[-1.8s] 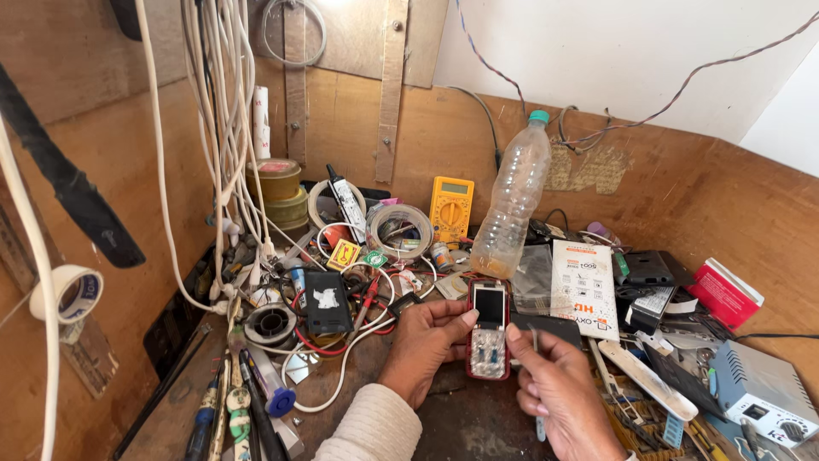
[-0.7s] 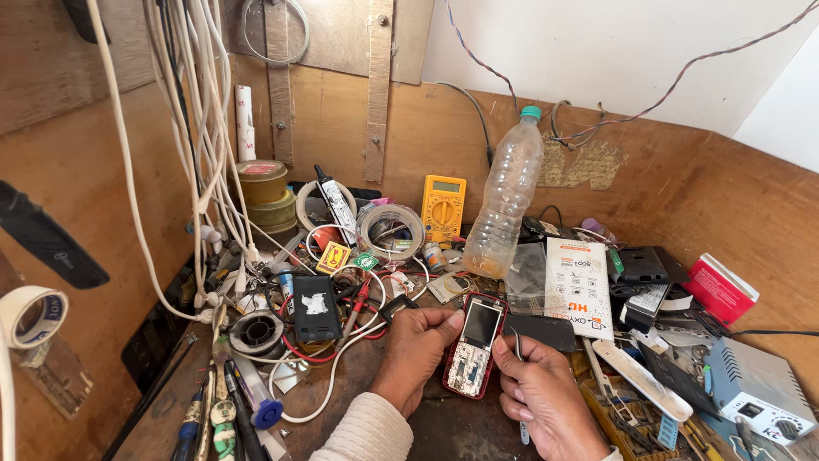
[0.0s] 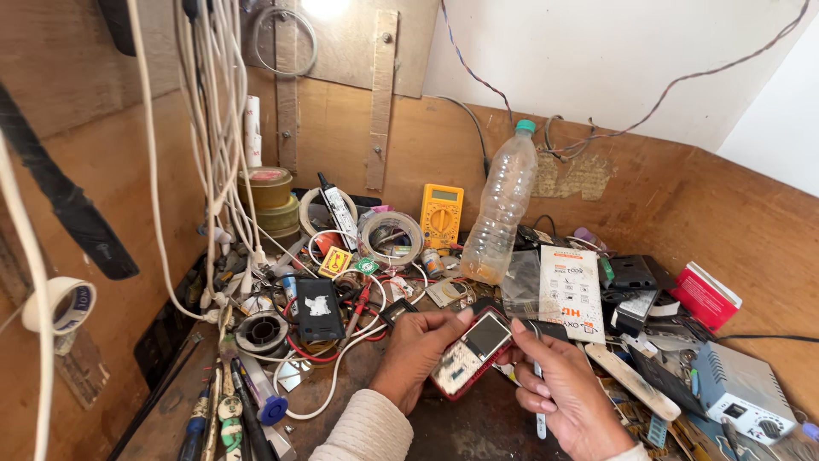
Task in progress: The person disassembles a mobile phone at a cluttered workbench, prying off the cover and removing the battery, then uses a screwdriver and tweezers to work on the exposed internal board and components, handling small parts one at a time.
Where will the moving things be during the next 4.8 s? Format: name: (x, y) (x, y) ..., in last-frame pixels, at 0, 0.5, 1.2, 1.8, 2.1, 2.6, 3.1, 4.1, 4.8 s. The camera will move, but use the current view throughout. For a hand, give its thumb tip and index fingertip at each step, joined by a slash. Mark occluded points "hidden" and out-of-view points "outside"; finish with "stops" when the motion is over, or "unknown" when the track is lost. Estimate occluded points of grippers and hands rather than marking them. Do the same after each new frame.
phone circuit board with screen: (471, 353) (453, 312) (453, 311) (456, 317) (457, 318) (457, 318) (459, 320) (463, 316) (460, 313)
red phone housing: (473, 357) (452, 316) (454, 314) (458, 318) (459, 319) (458, 320) (462, 323) (463, 319) (461, 316)
curved metal tweezers: (539, 378) (509, 392) (515, 363) (521, 363) (522, 365) (527, 363) (528, 362) (523, 368) (520, 366)
left hand: (467, 315)/(474, 332) (449, 311)/(450, 296) (438, 304)/(449, 294) (445, 307)/(455, 298) (445, 305)/(458, 299) (444, 307)/(461, 298) (445, 307)/(462, 307) (450, 307)/(463, 303) (444, 301)/(460, 308)
right hand: (522, 322)/(514, 350) (498, 342)/(490, 351) (509, 350)/(502, 346) (501, 352)/(509, 361) (504, 360)/(517, 363) (510, 360)/(511, 366) (514, 353)/(512, 363) (504, 368)/(511, 374) (499, 360)/(510, 364)

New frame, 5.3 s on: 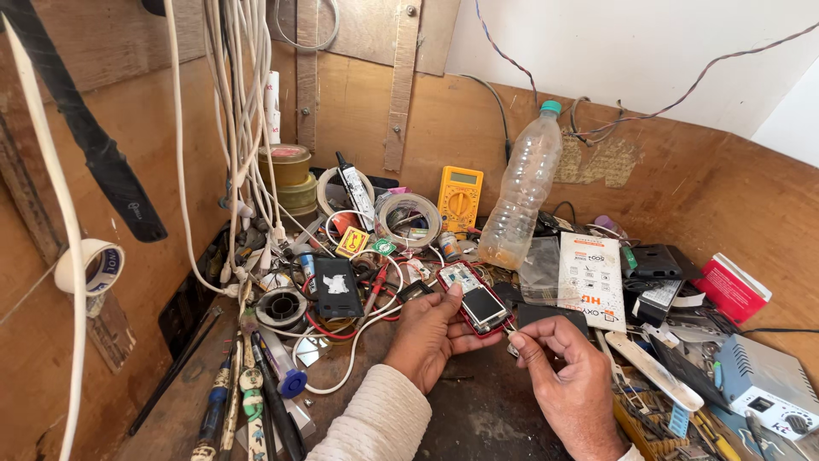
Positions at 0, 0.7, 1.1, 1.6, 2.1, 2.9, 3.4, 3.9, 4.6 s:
phone circuit board with screen: (473, 296) (474, 292) (478, 292) (480, 293) (470, 287) (472, 293) (474, 290) (472, 306) (480, 338)
red phone housing: (475, 298) (471, 294) (476, 295) (479, 294) (467, 290) (467, 303) (472, 294) (476, 308) (478, 343)
curved metal tweezers: (535, 347) (523, 356) (520, 355) (518, 354) (510, 357) (523, 349) (543, 339) (549, 327) (542, 326)
left hand: (455, 284)/(474, 296) (464, 289)/(474, 291) (471, 291)/(478, 296) (473, 293)/(479, 296) (463, 287)/(473, 294) (470, 292)/(475, 306) (467, 293)/(475, 294) (461, 296)/(477, 284) (495, 320)/(480, 281)
right hand: (517, 339)/(521, 340) (504, 349)/(509, 348) (495, 344)/(506, 346) (494, 341)/(505, 344) (490, 342)/(501, 343) (505, 335)/(516, 337) (530, 328)/(538, 335) (531, 319)/(532, 318) (519, 316)/(525, 314)

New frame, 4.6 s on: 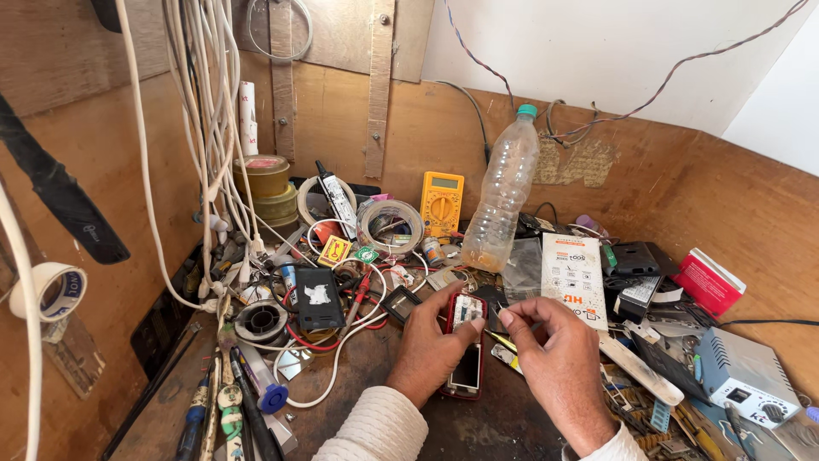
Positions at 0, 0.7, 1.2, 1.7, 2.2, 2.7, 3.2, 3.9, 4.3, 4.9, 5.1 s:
phone circuit board with screen: (467, 342) (468, 342) (468, 342) (469, 342) (467, 344) (468, 345) (458, 333) (462, 313) (468, 315) (469, 321) (468, 324)
red phone housing: (466, 347) (469, 348) (469, 346) (470, 346) (468, 349) (469, 350) (463, 335) (476, 306) (478, 310) (479, 315) (474, 318)
curved metal tweezers: (527, 327) (525, 329) (525, 324) (525, 323) (526, 322) (524, 342) (528, 355) (519, 346) (534, 353) stops
left hand: (481, 323)/(465, 285) (459, 308)/(468, 294) (456, 304)/(469, 290) (458, 304)/(470, 292) (459, 301)/(479, 296) (458, 304)/(478, 298) (445, 296)/(460, 290) (440, 289)/(451, 284) (467, 300)/(461, 290) (465, 312)/(452, 279) (460, 311)/(448, 281)
right hand: (505, 318)/(511, 316) (506, 323)/(509, 324) (507, 318)/(513, 320) (507, 316)/(514, 320) (504, 315)/(503, 317) (506, 315)/(502, 325) (519, 322)/(507, 346) (484, 348)/(484, 343) (496, 350)/(507, 340) (491, 348)/(505, 346) (487, 352)/(502, 346)

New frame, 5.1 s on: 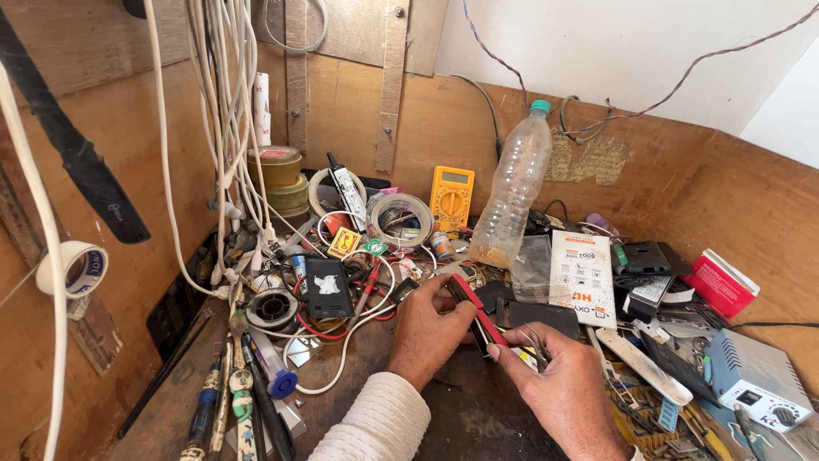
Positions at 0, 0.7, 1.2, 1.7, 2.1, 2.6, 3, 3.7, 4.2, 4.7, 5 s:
phone circuit board with screen: (475, 319) (475, 318) (469, 322) (466, 334) (468, 334) (469, 337) (475, 338) (474, 328) (476, 326) (485, 326) (490, 328)
red phone housing: (481, 314) (486, 307) (473, 326) (471, 339) (472, 339) (474, 344) (476, 350) (475, 332) stops
curved metal tweezers: (540, 352) (542, 351) (547, 362) (534, 335) (530, 335) (526, 336) (534, 334) (556, 339) hidden hidden hidden
left hand: (467, 306)/(455, 277) (472, 308)/(458, 279) (449, 287)/(462, 286) (457, 291)/(470, 285) (456, 295)/(471, 286) (462, 297)/(481, 289) (469, 301)/(481, 293) (453, 296)/(459, 287) (455, 294)/(455, 284) (465, 296)/(458, 283) (466, 295)/(460, 284)
right hand: (493, 348)/(508, 342) (505, 342)/(515, 339) (511, 327)/(503, 352) (510, 326)/(513, 324) (507, 324)/(509, 325) (506, 326)/(507, 328) (511, 326)/(507, 328) (539, 332)/(547, 327) (493, 323)/(499, 324) (469, 326)/(489, 332) (478, 323)/(486, 329)

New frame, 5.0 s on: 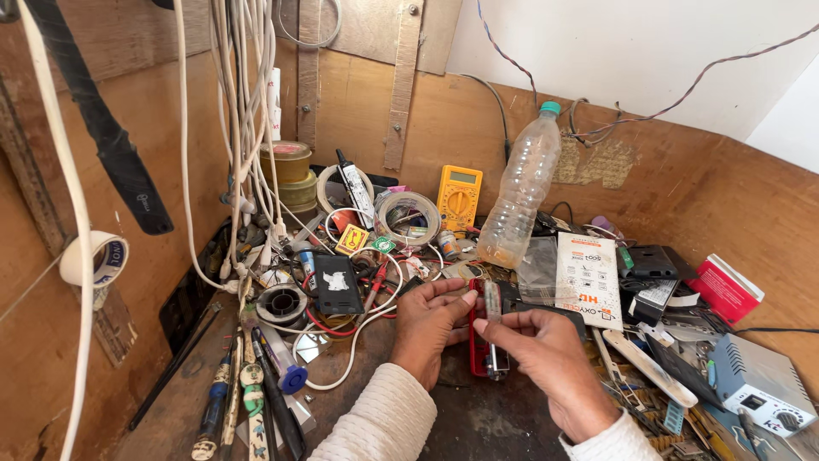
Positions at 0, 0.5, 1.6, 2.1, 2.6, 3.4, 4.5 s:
phone circuit board with screen: (494, 328) (516, 336) (495, 339) stops
red phone housing: (479, 330) (450, 305) (447, 306) (436, 312) (436, 312) (442, 310) (436, 288)
left hand: (470, 295)/(465, 283) (436, 266)/(444, 255) (449, 279)/(442, 273) (431, 393)/(419, 384) (432, 384)/(419, 375) (430, 341)/(414, 297) (470, 303)/(484, 301)
right hand: (483, 323)/(490, 329) (519, 332)/(516, 326) (496, 334)/(498, 328) (494, 336)/(498, 328) (496, 336)/(500, 330) (497, 338)/(501, 331) (485, 350)/(494, 332)

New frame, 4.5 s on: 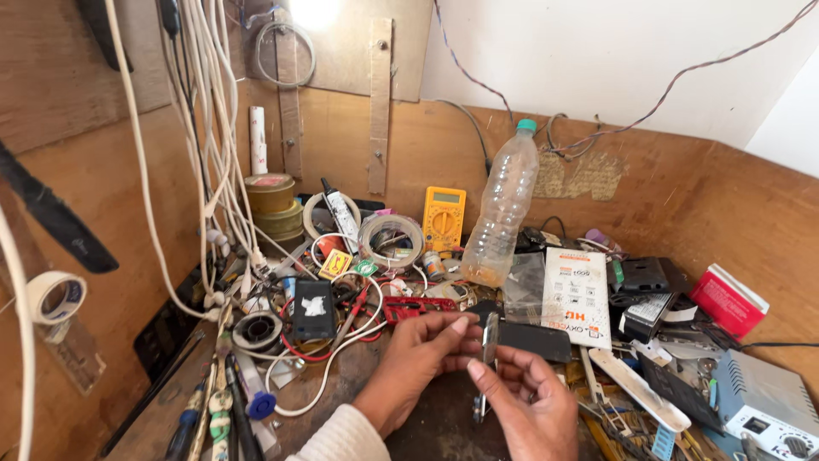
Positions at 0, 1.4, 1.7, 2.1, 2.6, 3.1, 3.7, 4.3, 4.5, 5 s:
phone circuit board with screen: (486, 365) (481, 339) (492, 332) (490, 364) (473, 340) (471, 351) (447, 362) (432, 339) stops
left hand: (460, 323)/(476, 321) (450, 329)/(455, 327) (436, 309)/(442, 315) (481, 353)/(484, 341) (463, 337)/(456, 326) (446, 327)/(432, 290) (433, 390)/(437, 342) (415, 327)/(443, 341) stops
right hand: (478, 371)/(490, 352) (496, 360)/(505, 348) (527, 338)/(523, 326) (510, 318)/(502, 323) (484, 353)/(478, 355) (490, 365)/(481, 357) (498, 349)/(475, 352) (498, 347)/(481, 356) stops

